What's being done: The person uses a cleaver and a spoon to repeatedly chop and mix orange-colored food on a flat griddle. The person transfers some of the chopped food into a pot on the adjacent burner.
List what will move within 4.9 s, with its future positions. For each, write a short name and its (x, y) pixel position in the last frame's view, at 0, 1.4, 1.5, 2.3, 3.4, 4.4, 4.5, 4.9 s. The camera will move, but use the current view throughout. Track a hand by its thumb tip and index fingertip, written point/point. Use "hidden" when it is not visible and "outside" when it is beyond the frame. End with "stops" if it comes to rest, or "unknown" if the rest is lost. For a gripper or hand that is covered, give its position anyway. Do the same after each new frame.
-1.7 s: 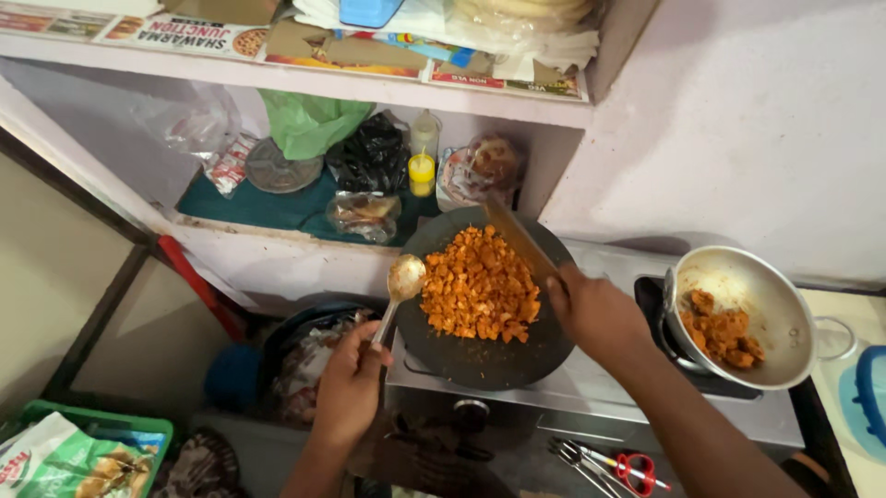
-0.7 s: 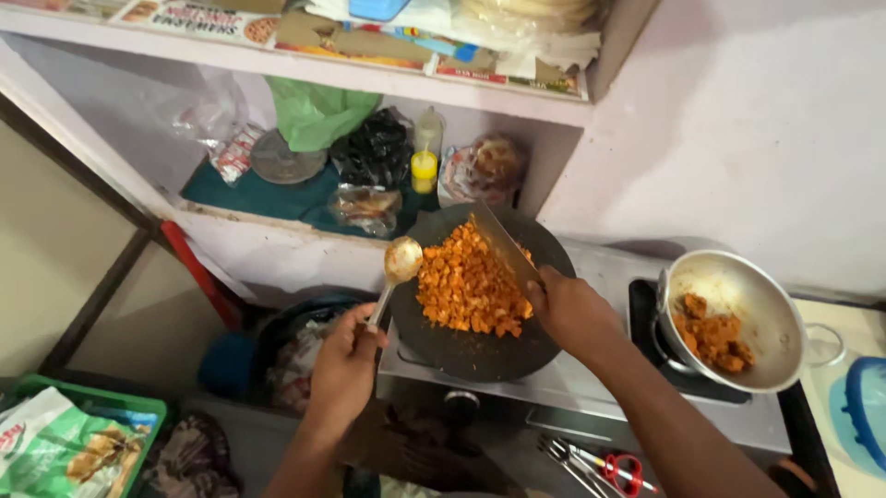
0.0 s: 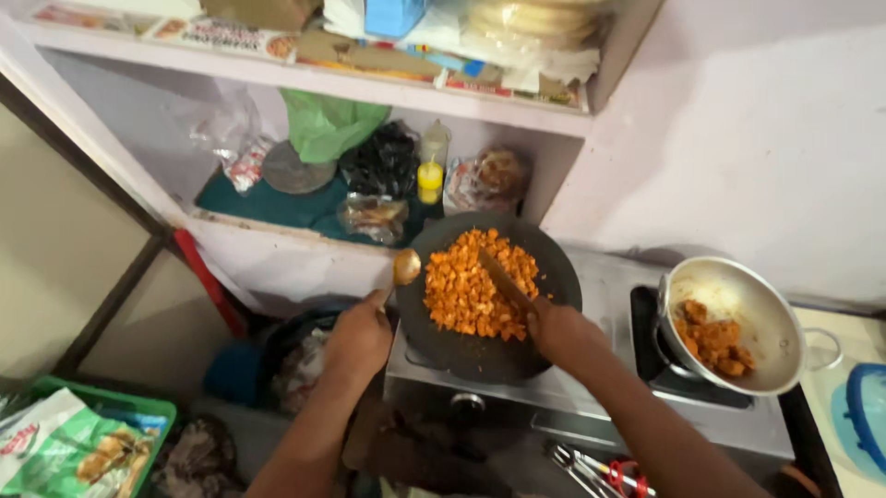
steel cleaver with black handle: (508, 285) (538, 238) (522, 246) (519, 258) (529, 270) (506, 294) (520, 277) (520, 286)
metal spoon: (399, 278) (442, 271) (432, 275) (405, 281) (448, 279) (448, 266) stops
left hand: (376, 311)/(386, 293) (420, 319)/(419, 289) (410, 319)/(410, 292) (385, 330)/(389, 314) (436, 320)/(433, 297) (417, 310)/(424, 281) stops
right hand: (534, 318)/(542, 315) (555, 279)/(565, 284) (535, 288)/(543, 293) (538, 300)/(547, 302) (554, 301)/(566, 307) (523, 319)/(536, 324) (533, 315)/(547, 320) (534, 328)/(547, 332)

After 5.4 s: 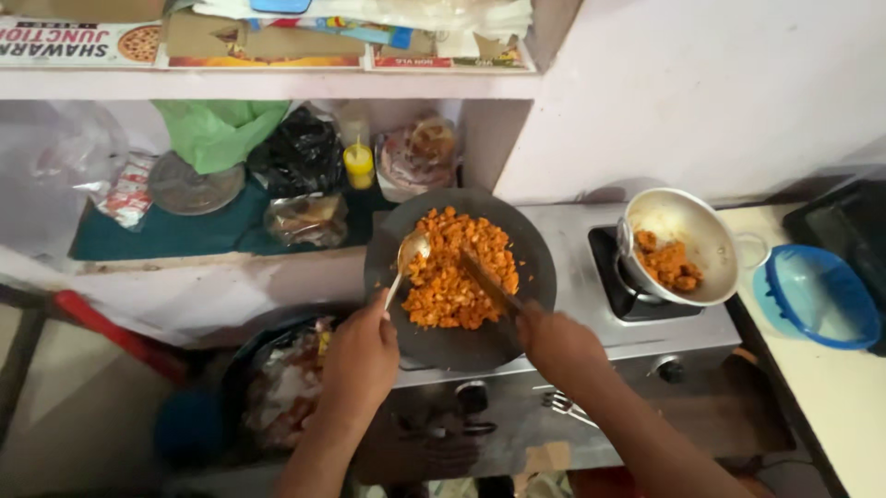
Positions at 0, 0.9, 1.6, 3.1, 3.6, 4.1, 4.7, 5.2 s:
steel cleaver with black handle: (493, 286) (497, 281) (509, 270) (487, 275) (480, 270) (473, 279) (496, 253) (474, 229)
metal spoon: (407, 264) (394, 287) (437, 284) (389, 283) (378, 279) (378, 278) (381, 247) (400, 248)
left hand: (388, 316)/(385, 288) (368, 331)/(370, 313) (428, 324)/(422, 308) (365, 336)/(367, 314) (353, 326)/(354, 303) (350, 330)/(354, 300) (364, 287)/(362, 271) (380, 277)/(386, 262)
right hand: (520, 325)/(530, 324) (522, 320)/(531, 326) (534, 305)/(539, 313) (505, 306)/(512, 305) (498, 298)/(507, 296) (499, 316)/(503, 303) (528, 288)/(538, 287) (512, 244)/(516, 235)

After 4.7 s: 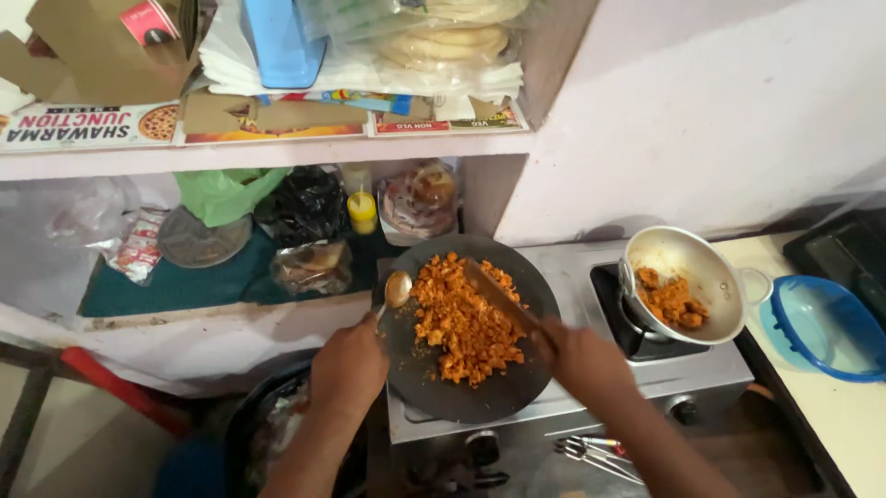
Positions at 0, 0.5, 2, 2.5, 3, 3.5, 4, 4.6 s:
steel cleaver with black handle: (504, 302) (481, 277) (492, 308) (499, 286) (493, 295) (503, 290) (507, 309) (527, 299)
metal spoon: (392, 299) (411, 298) (397, 329) (390, 330) (397, 315) (412, 298) (414, 303) (493, 312)
left hand: (376, 339)/(373, 322) (391, 327)/(397, 312) (369, 378)/(372, 361) (364, 377)/(371, 357) (377, 344)/(380, 342) (387, 325)/(397, 316) (392, 335)/(368, 322) outside
right hand: (537, 337)/(547, 335) (519, 291)/(524, 282) (514, 337)/(525, 338) (523, 320)/(534, 321) (513, 318)/(517, 309) (524, 322)/(539, 322) (541, 338)/(539, 339) (574, 327)/(572, 329)

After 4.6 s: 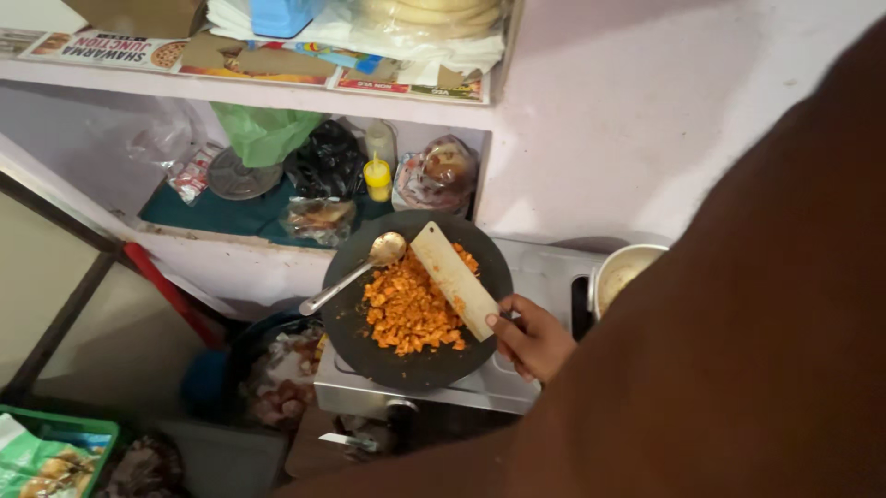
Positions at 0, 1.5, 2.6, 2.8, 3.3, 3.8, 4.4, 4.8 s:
steel cleaver with black handle: (457, 282) (509, 285) (442, 301) (412, 288) (411, 262) (428, 277) (409, 300) (411, 291)
metal spoon: (360, 270) (360, 270) (348, 261) (338, 260) (320, 262) (313, 265) (316, 257) (316, 255)
left hand: (657, 440)/(617, 186) (340, 278)/(320, 247) (327, 302)/(319, 290) (321, 302)/(313, 296) (306, 304)/(307, 301) (300, 316)/(302, 316) stops
right hand: (494, 322)/(497, 325) (531, 316)/(531, 319) (434, 344)/(454, 338) (411, 348)/(430, 317) (418, 307)/(440, 289) (436, 320)/(455, 318) (419, 336)/(435, 332) (424, 330)/(442, 324)

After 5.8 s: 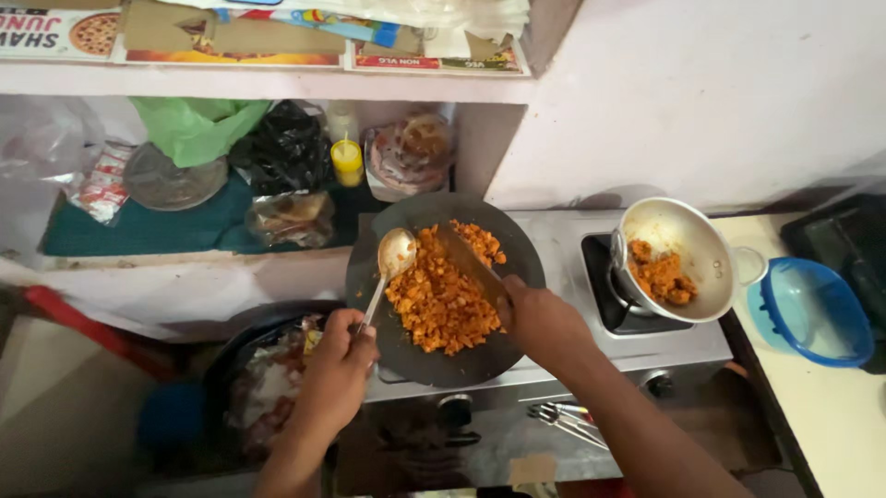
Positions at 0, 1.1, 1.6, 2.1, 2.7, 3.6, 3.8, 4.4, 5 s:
steel cleaver with black handle: (476, 270) (537, 263) (474, 273) (489, 259) (487, 235) (490, 243) (456, 231) (492, 240) (469, 268)
metal spoon: (388, 271) (403, 274) (387, 274) (379, 270) (374, 270) (380, 275) (380, 285) (367, 291) (367, 297)
left hand: (375, 331)/(372, 327) (386, 329)/(387, 327) (369, 332)/(371, 331) (362, 329)/(365, 329) (360, 332)/(361, 331) (366, 339)/(367, 336) (369, 345)/(368, 341) (364, 354)/(364, 352) (362, 362)/(365, 359)
right hand: (503, 301)/(510, 293) (552, 298)/(559, 296) (525, 323)/(516, 297) (515, 303)/(533, 290) (510, 284)/(527, 282) (515, 279)/(520, 269) (500, 256)/(500, 248) (528, 279)/(540, 271) (499, 290)/(507, 274)

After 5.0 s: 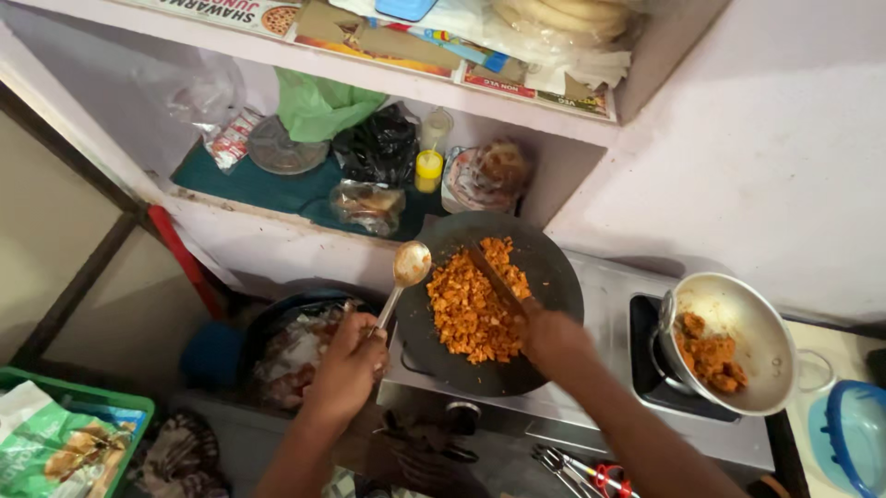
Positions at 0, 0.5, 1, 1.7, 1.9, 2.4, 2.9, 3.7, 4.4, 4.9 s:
steel cleaver with black handle: (500, 284) (513, 268) (517, 276) (531, 304) (539, 306) (533, 314) (521, 292) (528, 306) (550, 294) (504, 301)
metal spoon: (401, 281) (404, 275) (420, 283) (483, 272) (487, 265) (473, 262) (531, 312) (501, 276) (452, 282) (456, 322)
left hand: (381, 337)/(384, 335) (383, 337)/(385, 332) (396, 336)/(397, 336) (445, 328)/(450, 290) (449, 324)/(453, 286) (441, 318)/(444, 277) (481, 372)/(491, 330) (467, 341)/(475, 303) (423, 329)/(442, 328) (419, 351)/(412, 374)
right hand: (523, 310)/(534, 299) (529, 305)/(539, 299) (533, 298)/(542, 294) (555, 324)/(557, 342) (560, 325)/(564, 345) (560, 338)/(562, 356) (547, 359)/(532, 322) (565, 376)/(545, 340) (569, 356)/(573, 322) (541, 367)/(540, 336)

